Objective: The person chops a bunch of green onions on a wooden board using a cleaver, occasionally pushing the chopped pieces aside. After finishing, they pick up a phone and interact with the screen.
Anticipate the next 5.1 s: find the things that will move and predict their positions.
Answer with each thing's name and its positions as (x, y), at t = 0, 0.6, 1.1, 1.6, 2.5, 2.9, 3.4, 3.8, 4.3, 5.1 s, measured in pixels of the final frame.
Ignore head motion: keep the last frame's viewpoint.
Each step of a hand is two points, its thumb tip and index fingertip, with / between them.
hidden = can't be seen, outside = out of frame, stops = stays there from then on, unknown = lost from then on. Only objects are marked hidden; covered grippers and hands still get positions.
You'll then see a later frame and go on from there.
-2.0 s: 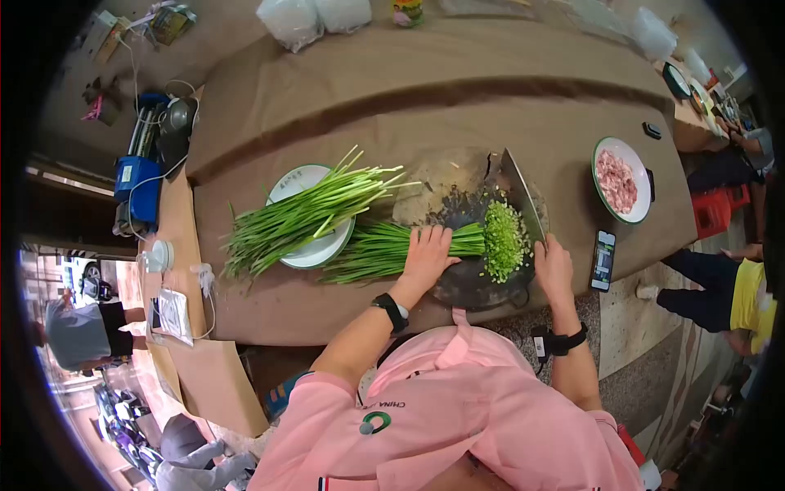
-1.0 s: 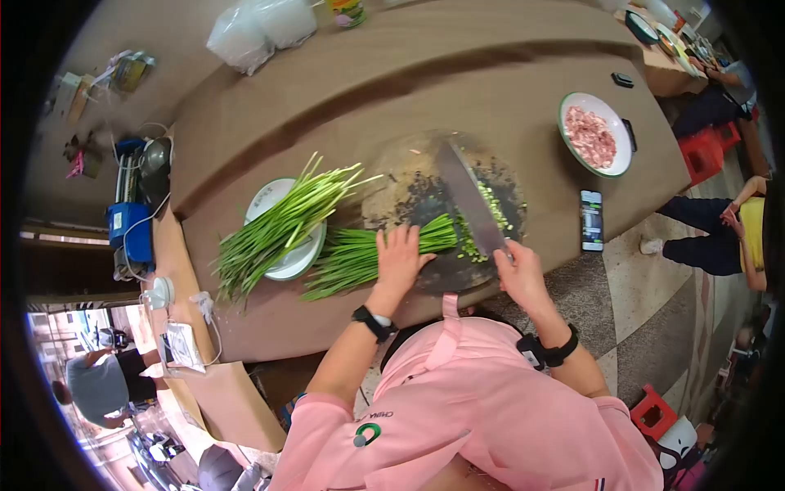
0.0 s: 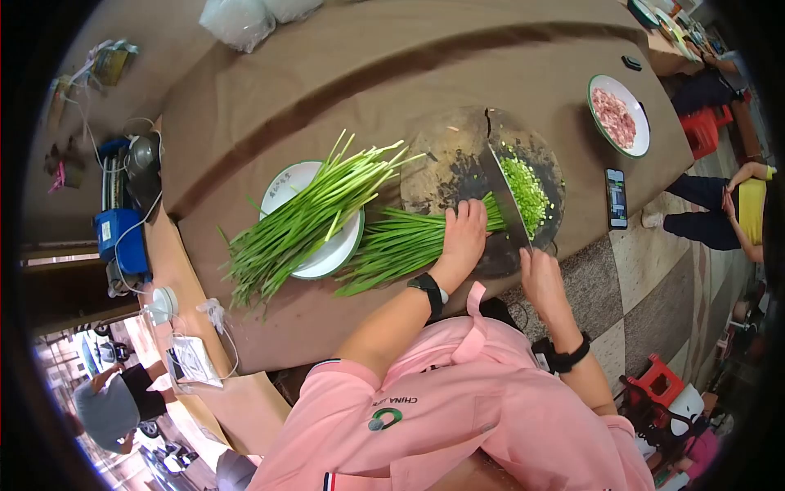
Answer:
steel cleaver: (505, 196) (491, 147) (506, 184) (510, 194) (506, 172) (495, 179) (496, 179) (480, 155) (498, 188) (509, 171)
right hand: (522, 252)/(528, 262) (509, 195)/(514, 215) (518, 236)/(523, 249) (524, 245)/(528, 261) (525, 227)/(533, 242) (516, 228)/(525, 241) (523, 226)/(531, 239) (505, 204)/(514, 216) (524, 237)/(534, 250) (528, 225)/(536, 241)

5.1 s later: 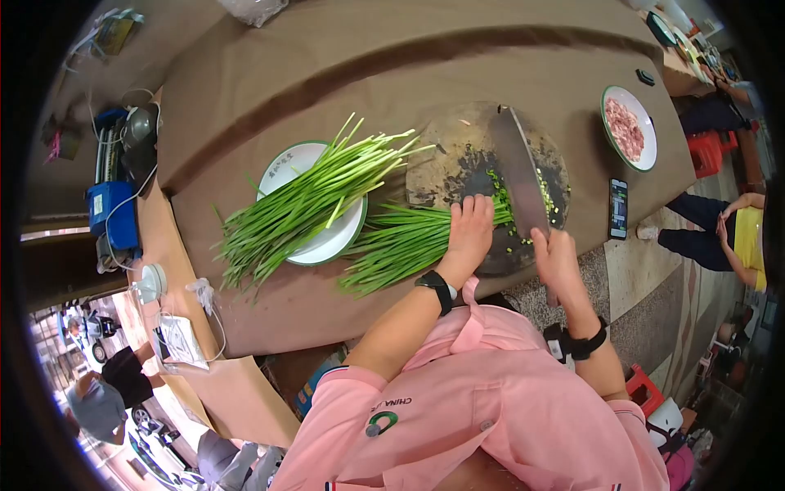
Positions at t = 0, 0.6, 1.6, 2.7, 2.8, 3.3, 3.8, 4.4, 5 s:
steel cleaver: (520, 172) (505, 169) (510, 193) (506, 178) (505, 184) (503, 159) (493, 174) (509, 180) (484, 149)
right hand: (534, 228)/(540, 245) (514, 226)/(519, 240) (528, 249)/(532, 261) (527, 230)/(534, 243) (529, 239)/(536, 252) (520, 213)/(527, 225) (515, 226)/(521, 237) (530, 234)/(537, 248) (507, 202)/(514, 214)

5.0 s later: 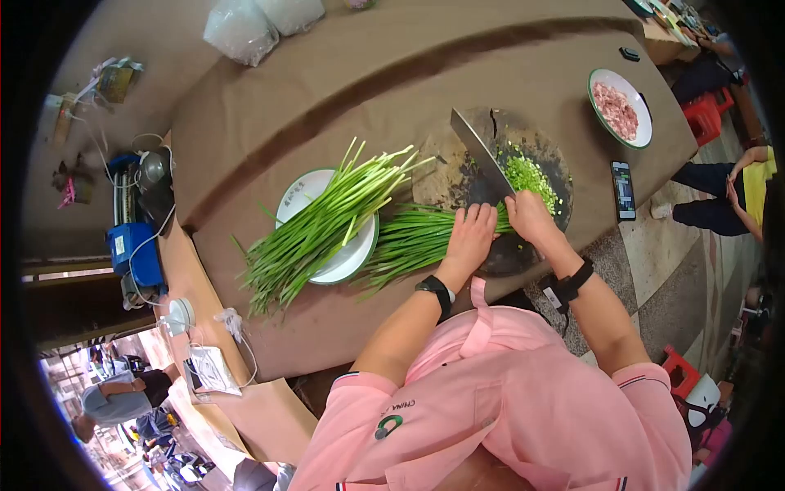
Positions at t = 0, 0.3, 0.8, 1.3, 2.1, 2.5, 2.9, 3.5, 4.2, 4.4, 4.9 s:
steel cleaver: (481, 153) (517, 165) (516, 188) (521, 171) (506, 163) (517, 172) (504, 187) (497, 157) (486, 164) (495, 163) (493, 181)
right hand: (509, 201)/(518, 211) (535, 220)/(542, 233) (528, 239)/(534, 252) (534, 225)/(541, 240) (517, 213)/(523, 228) (532, 223)/(539, 242) (529, 236)/(538, 248) (519, 202)/(528, 218) (512, 212)/(522, 222) (520, 210)/(530, 220) (523, 225)/(533, 233)

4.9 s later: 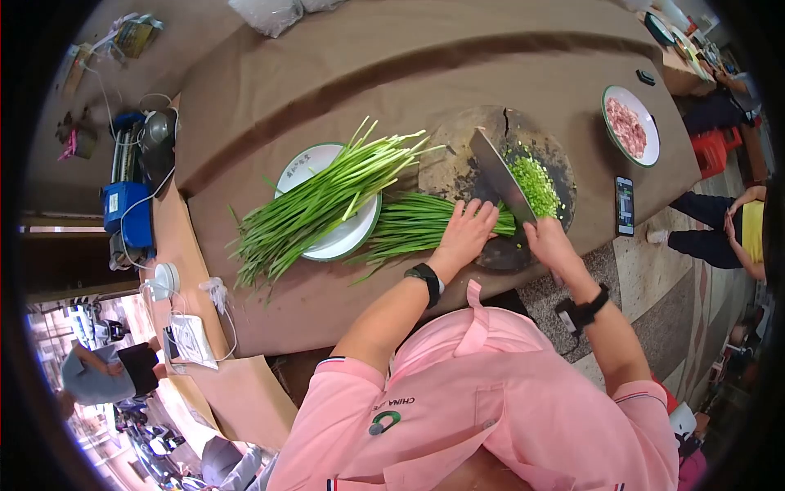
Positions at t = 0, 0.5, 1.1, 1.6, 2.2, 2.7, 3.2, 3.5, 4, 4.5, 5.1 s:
steel cleaver: (500, 177) (509, 178) (484, 160) (517, 172) (517, 184) (505, 149) (513, 191) (502, 159) (509, 182) (511, 197) (513, 174)
right hand: (525, 223)/(535, 233) (533, 226)/(545, 242) (510, 208)/(521, 220) (534, 225)/(541, 245) (529, 238)/(536, 256) (517, 199)/(522, 222) (526, 244)/(532, 260) (512, 211)/(517, 228) (527, 235)/(536, 252) (529, 243)/(538, 255) (534, 226)/(542, 244)

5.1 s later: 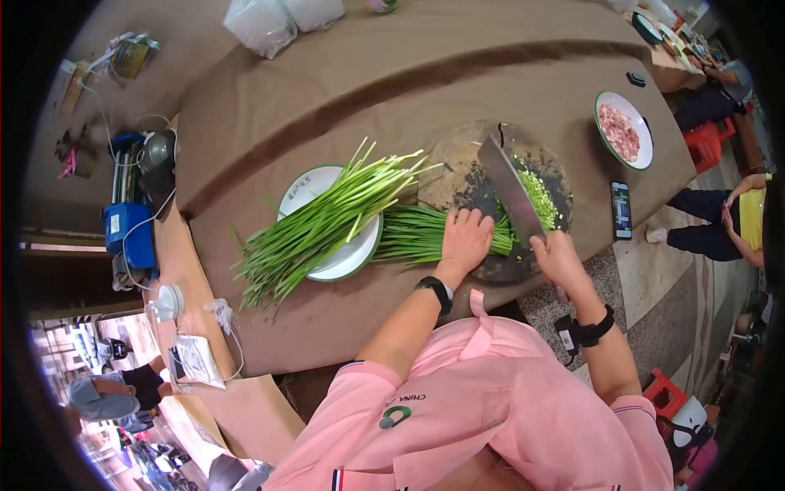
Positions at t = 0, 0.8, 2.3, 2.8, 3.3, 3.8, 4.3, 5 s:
steel cleaver: (510, 189) (508, 189) (500, 180) (515, 169) (519, 217) (522, 182) (502, 191) (509, 204)
left hand: (489, 230)/(485, 227) (490, 223)/(484, 223) (488, 217)/(482, 215) stops
right hand: (533, 239)/(541, 255) (528, 240)/(536, 257) (515, 229)/(521, 245) (530, 222)/(535, 245) (524, 262)/(528, 284) (529, 230)/(533, 255) (519, 239)/(527, 254) (526, 255)/(535, 269)

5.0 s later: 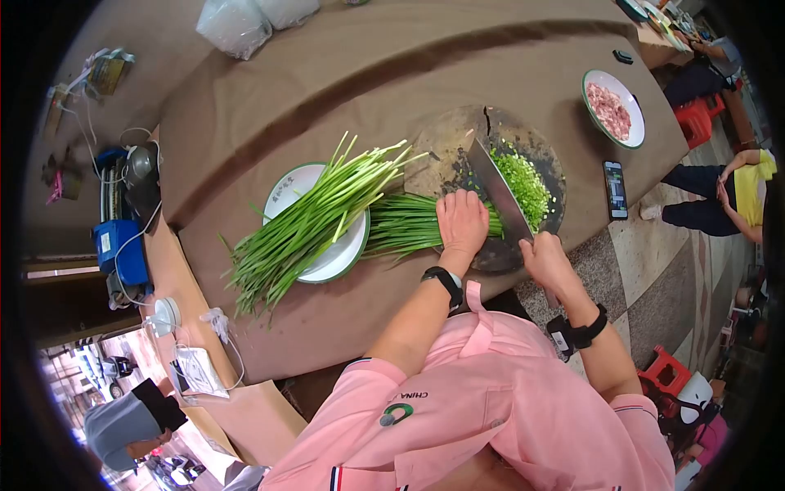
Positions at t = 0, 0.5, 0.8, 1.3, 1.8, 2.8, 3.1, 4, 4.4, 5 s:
steel cleaver: (499, 190) (478, 149) (506, 183) (496, 165) (501, 190) (502, 180) (502, 181) (480, 152) (495, 187) (495, 154)
right hand: (520, 243)/(531, 256) (500, 195)/(509, 215) (520, 234)/(526, 259) (506, 221)/(510, 244) (515, 241)/(522, 263) (520, 230)/(528, 253) (518, 233)/(526, 255) (499, 201)/(506, 222) (517, 236)/(528, 258) (512, 204)/(521, 228)

